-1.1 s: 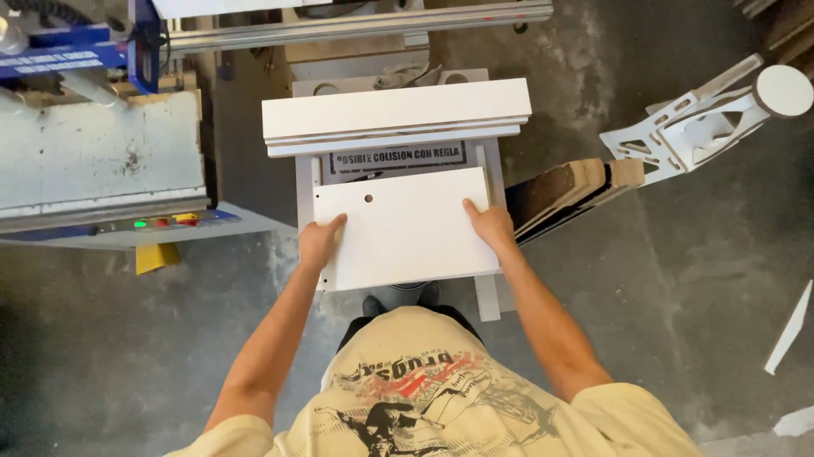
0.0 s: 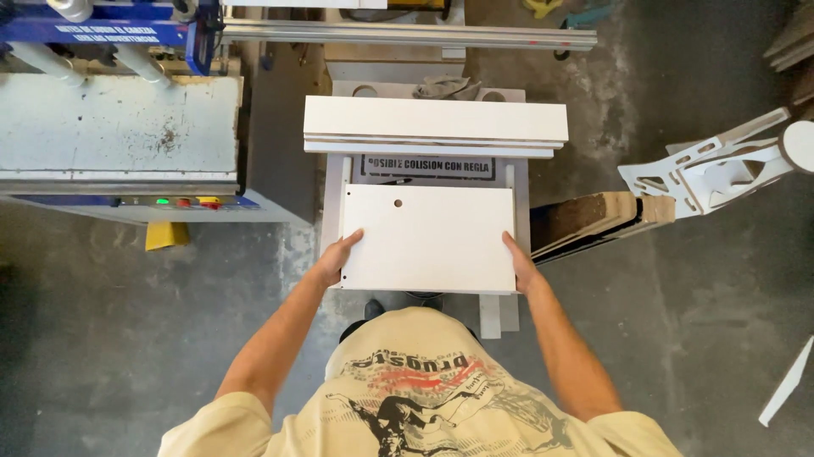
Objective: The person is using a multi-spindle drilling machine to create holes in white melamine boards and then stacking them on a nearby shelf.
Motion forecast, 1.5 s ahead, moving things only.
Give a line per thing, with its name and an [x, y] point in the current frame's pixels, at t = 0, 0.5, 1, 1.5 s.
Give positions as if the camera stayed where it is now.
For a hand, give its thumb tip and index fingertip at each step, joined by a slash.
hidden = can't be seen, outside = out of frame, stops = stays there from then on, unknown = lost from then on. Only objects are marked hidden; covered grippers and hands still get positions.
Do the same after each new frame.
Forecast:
left hand: [366, 227]/[355, 230] [363, 229]/[354, 232] [396, 237]/[378, 199] [404, 247]/[384, 216]
right hand: [495, 228]/[490, 242] [496, 228]/[491, 239] [479, 222]/[508, 196] [451, 236]/[475, 205]

